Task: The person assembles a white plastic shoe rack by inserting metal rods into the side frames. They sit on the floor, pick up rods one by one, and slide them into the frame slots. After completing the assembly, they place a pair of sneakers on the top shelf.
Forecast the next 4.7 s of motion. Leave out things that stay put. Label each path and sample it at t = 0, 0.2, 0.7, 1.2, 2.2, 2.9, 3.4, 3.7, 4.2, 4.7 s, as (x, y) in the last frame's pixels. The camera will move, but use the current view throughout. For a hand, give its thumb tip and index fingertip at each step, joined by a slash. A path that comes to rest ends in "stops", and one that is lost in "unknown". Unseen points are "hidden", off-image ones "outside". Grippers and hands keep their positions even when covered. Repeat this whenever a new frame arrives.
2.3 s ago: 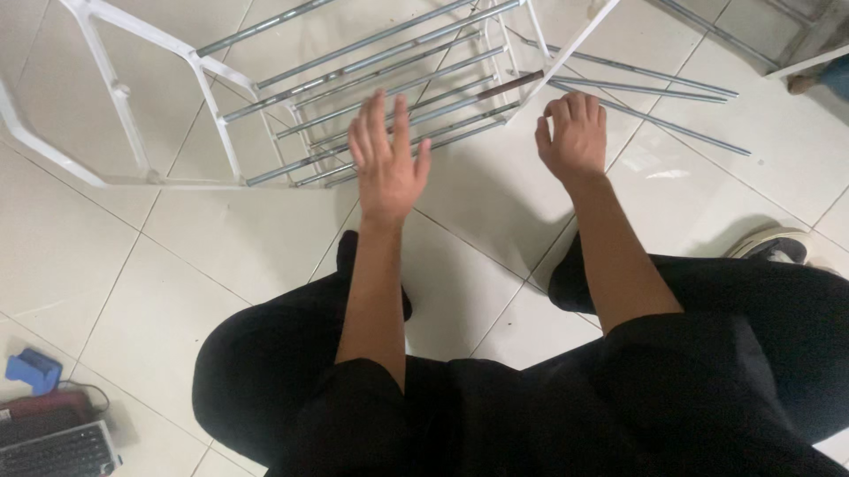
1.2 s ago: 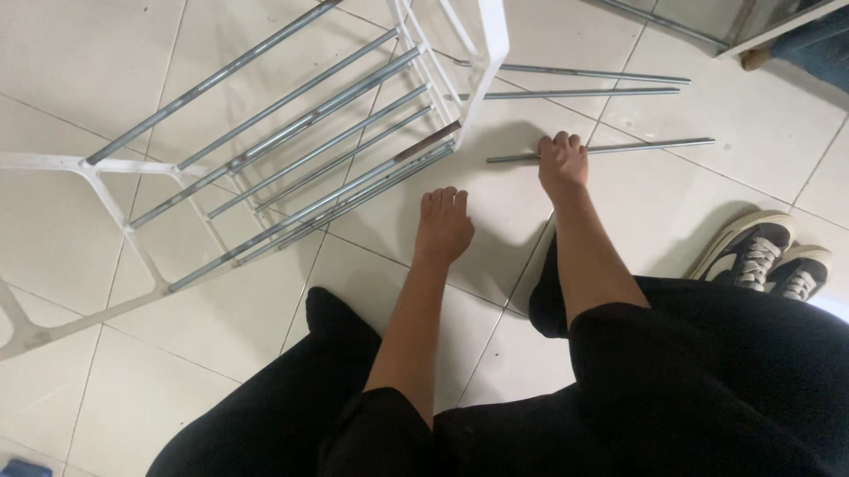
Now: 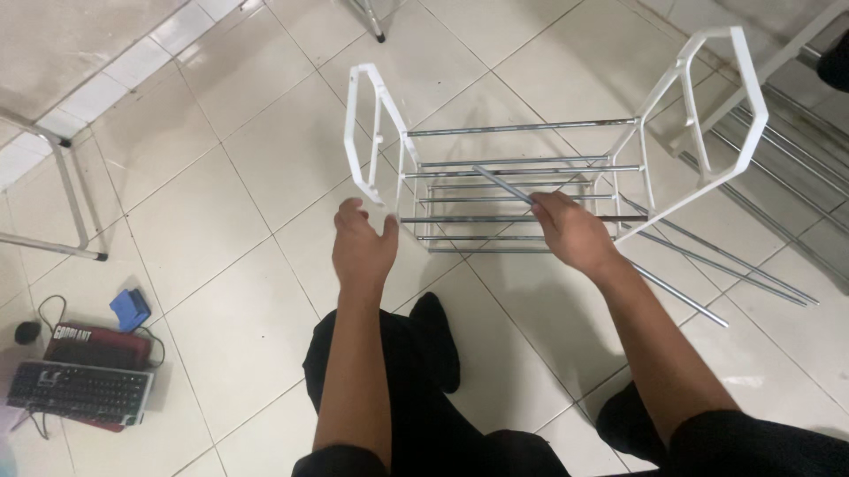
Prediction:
white plastic shoe rack with metal rods: (524, 179) (503, 177) (488, 170) (507, 159) (507, 158) (492, 162) (486, 164) (492, 166) (483, 167) (483, 171)
silver metal rod: (597, 244) (595, 249) (618, 235) (483, 179) (467, 154) (438, 165) (446, 181) (438, 164) (436, 174) (428, 167)
left hand: (390, 212)/(358, 196) (369, 195)/(350, 190) (362, 195)/(347, 181) (393, 186)/(382, 173) (383, 184)/(371, 181) (355, 184)/(350, 184) (360, 184)/(343, 175) (353, 179)/(344, 175) (348, 176)/(340, 170) (338, 174)/(333, 175)
right hand: (533, 202)/(533, 192) (534, 202)/(550, 177) (566, 206)/(584, 207) (460, 193)/(468, 178) (432, 180)/(444, 174) (458, 182)/(460, 172) (448, 184)/(474, 204) (443, 186)/(455, 174) (432, 172)/(454, 192) (464, 190)/(481, 176)

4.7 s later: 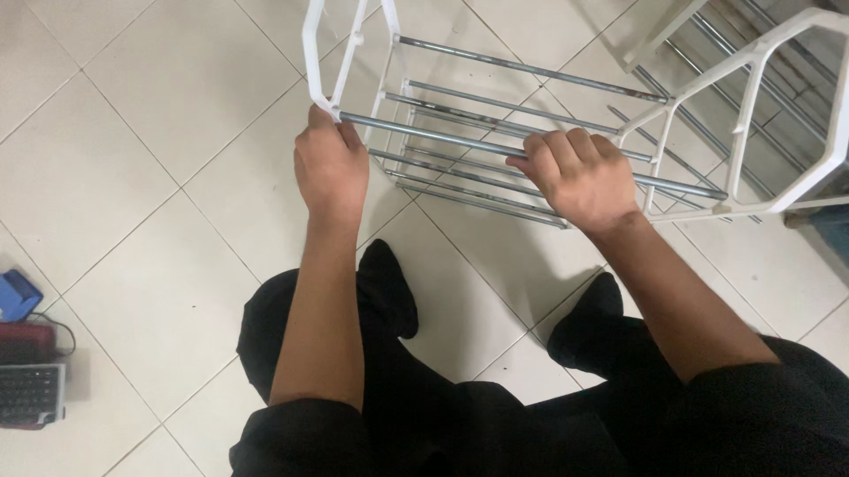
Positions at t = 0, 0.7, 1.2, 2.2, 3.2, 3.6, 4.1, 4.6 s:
white plastic shoe rack with metal rods: (520, 133) (509, 133) (539, 127) (538, 122) (539, 115) (530, 113) (531, 115) (527, 107)
silver metal rod: (533, 155) (520, 151) (569, 157) (575, 149) (578, 137) (556, 137) (558, 138) (554, 125)
left hand: (343, 125)/(336, 125) (344, 122)/(321, 112) (479, 179)/(497, 134) (721, 187)/(718, 180) (682, 178)/(699, 150) (440, 139)/(340, 111) (422, 94)/(348, 73) (414, 92)/(346, 72)
right hand: (509, 160)/(535, 146) (499, 144)/(516, 164) (661, 207)/(678, 195) (723, 192)/(753, 161) (694, 187)/(736, 152) (687, 154)/(704, 154) (675, 143)/(700, 148) (685, 139)/(694, 125)

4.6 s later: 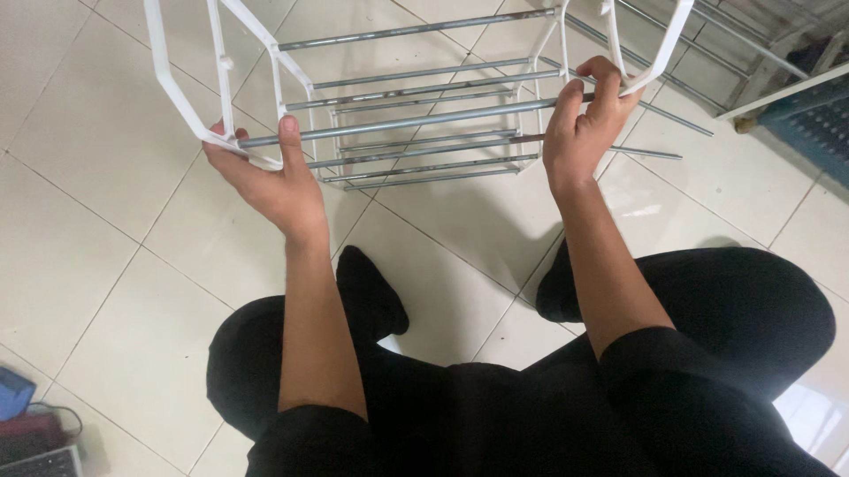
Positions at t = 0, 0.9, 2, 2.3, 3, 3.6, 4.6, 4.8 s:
white plastic shoe rack with metal rods: (422, 98) (386, 91) (386, 91) (386, 91) (410, 119) (441, 132) (467, 162) (464, 159)
silver metal rod: (418, 121) (434, 222) stops
silver metal rod: (604, 147) (604, 147) (614, 160) (654, 161) (626, 198) (652, 172) (496, 129) (472, 146)
left hand: (289, 120)/(216, 121) (467, 185)/(469, 169) (524, 196)/(525, 167) (480, 187)/(490, 171) (310, 149)/(269, 136) (291, 155)/(233, 122) (264, 146)/(253, 133) (252, 139)/(253, 139)
right hand: (578, 89)/(580, 73) (586, 119)/(597, 104) (573, 170)/(567, 167) (574, 171)/(564, 170) (525, 220)/(522, 197) (611, 161)/(625, 151) (347, 127)/(375, 120) (354, 144)/(374, 125)

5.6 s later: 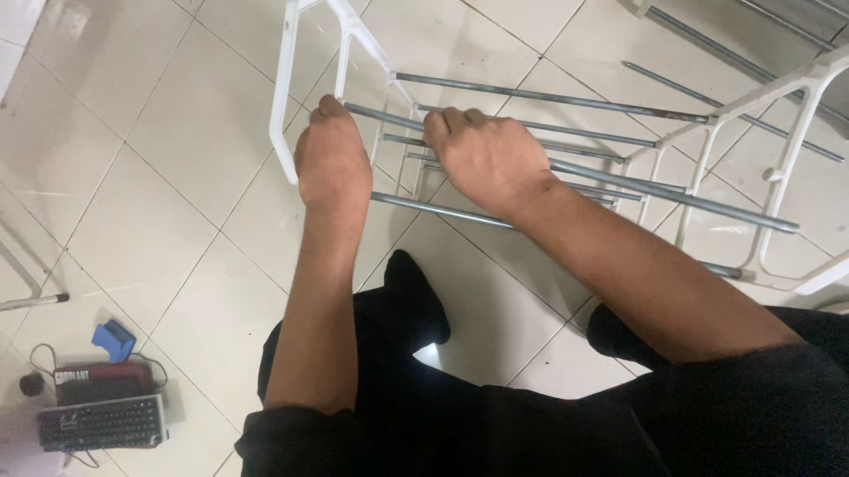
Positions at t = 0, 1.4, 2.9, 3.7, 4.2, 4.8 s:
white plastic shoe rack with metal rods: (531, 166) (539, 156) (521, 157) (502, 144) (483, 153) (482, 158)
silver metal rod: (568, 167) (540, 130) (552, 106) (510, 108) (485, 103) (477, 132)
left hand: (342, 137)/(332, 116) (346, 138)/(331, 121) (347, 104)/(333, 101) (431, 123)/(404, 58) (496, 106)/(459, 122) (509, 125)/(460, 156)
right hand: (451, 143)/(449, 129) (474, 114)/(511, 151) (526, 113)/(553, 110) (528, 108)/(561, 114) (674, 83)/(702, 51) (685, 52)/(696, 33)

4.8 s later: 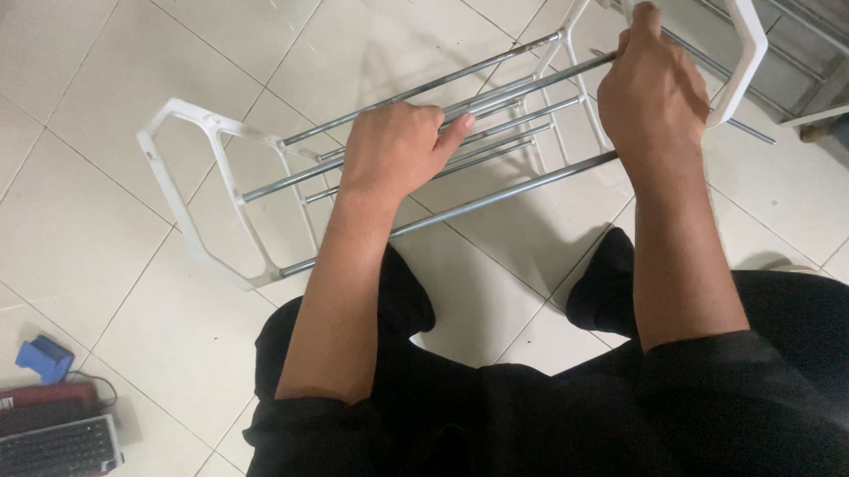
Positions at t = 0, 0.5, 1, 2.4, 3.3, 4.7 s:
silver metal rod: (438, 122) (436, 121) (431, 120) (444, 91) (448, 84) (448, 84)
left hand: (470, 115)/(422, 148) (469, 115)/(421, 149) (470, 116)/(420, 149) (313, 117)/(239, 152) (379, 129)/(330, 92) (602, 169)/(605, 148)
right hand: (635, 40)/(644, 22) (629, 31)/(630, 58) (622, 30)/(629, 49) (540, 72)/(647, 19) (526, 118)/(565, 74) (648, 161)/(667, 124)

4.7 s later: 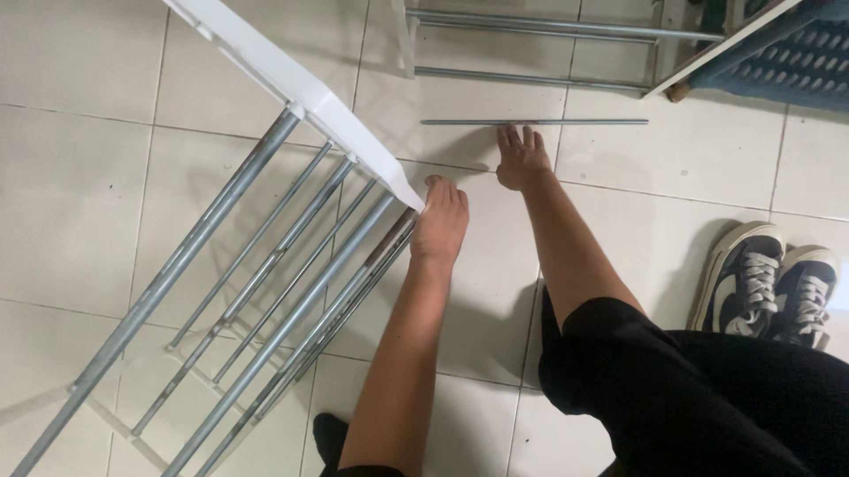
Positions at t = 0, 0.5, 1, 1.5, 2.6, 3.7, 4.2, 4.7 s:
white plastic shoe rack with metal rods: (252, 285) (252, 285) (252, 285) (267, 271) (321, 264) (336, 284) stops
silver metal rod: (535, 122) (532, 155) (562, 83) hidden (189, 413) (140, 377) (143, 391) (133, 391)
left hand: (450, 209)/(443, 189) (446, 208)/(441, 194) (441, 311)/(443, 307) (96, 450)/(31, 470) (54, 387)/outside (9, 403)/outside (12, 406)/outside (18, 400)/(8, 387)
right hand: (506, 164)/(504, 124) (508, 162)/(508, 146) (569, 28)/(555, 20) (395, 199)/(411, 193) (151, 354)/(189, 317) (130, 338)/(137, 321) (129, 347)/(138, 330) (133, 341)/(132, 331)

